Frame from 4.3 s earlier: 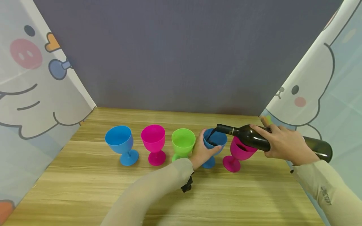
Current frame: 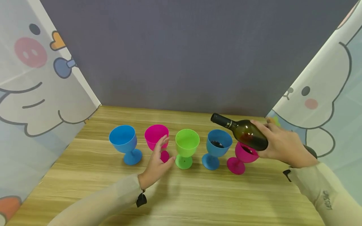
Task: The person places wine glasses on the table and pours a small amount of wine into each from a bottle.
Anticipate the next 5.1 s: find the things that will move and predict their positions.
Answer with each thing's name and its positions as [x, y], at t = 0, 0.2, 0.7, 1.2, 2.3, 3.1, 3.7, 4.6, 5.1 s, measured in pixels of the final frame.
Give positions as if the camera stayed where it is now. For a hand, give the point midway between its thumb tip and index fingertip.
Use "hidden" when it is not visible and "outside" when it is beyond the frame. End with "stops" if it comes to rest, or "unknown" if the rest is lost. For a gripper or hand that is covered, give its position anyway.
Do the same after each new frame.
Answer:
dark glass wine bottle: [264, 139] [262, 138] [256, 136] [250, 134] [244, 134] stops
left hand: [170, 148] [171, 147] [174, 147] [177, 145] [181, 140] [184, 140] stops
right hand: [257, 139] [254, 139] [249, 136] [245, 135] [237, 133] [235, 133] [233, 134] stops

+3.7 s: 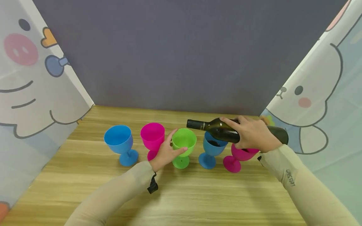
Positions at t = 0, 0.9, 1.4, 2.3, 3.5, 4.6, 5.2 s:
right hand: [230, 132] [230, 134] [230, 134] [230, 134] [228, 134] [227, 136] [225, 137]

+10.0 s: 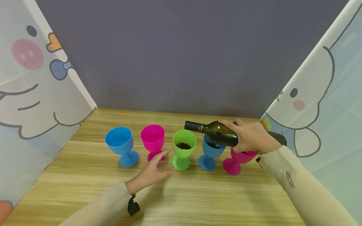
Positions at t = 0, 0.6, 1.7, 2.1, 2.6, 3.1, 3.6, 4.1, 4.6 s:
dark glass wine bottle: [235, 136] [237, 135] [220, 131] [217, 130] [211, 129] [214, 128] [207, 125] [203, 124] [201, 124]
left hand: [169, 164] [150, 165] [142, 144] [144, 139] [144, 138] [145, 134] [148, 134] stops
right hand: [229, 136] [230, 134] [214, 131] [211, 131] [203, 131] [205, 130] [198, 126] [194, 127] [190, 128]

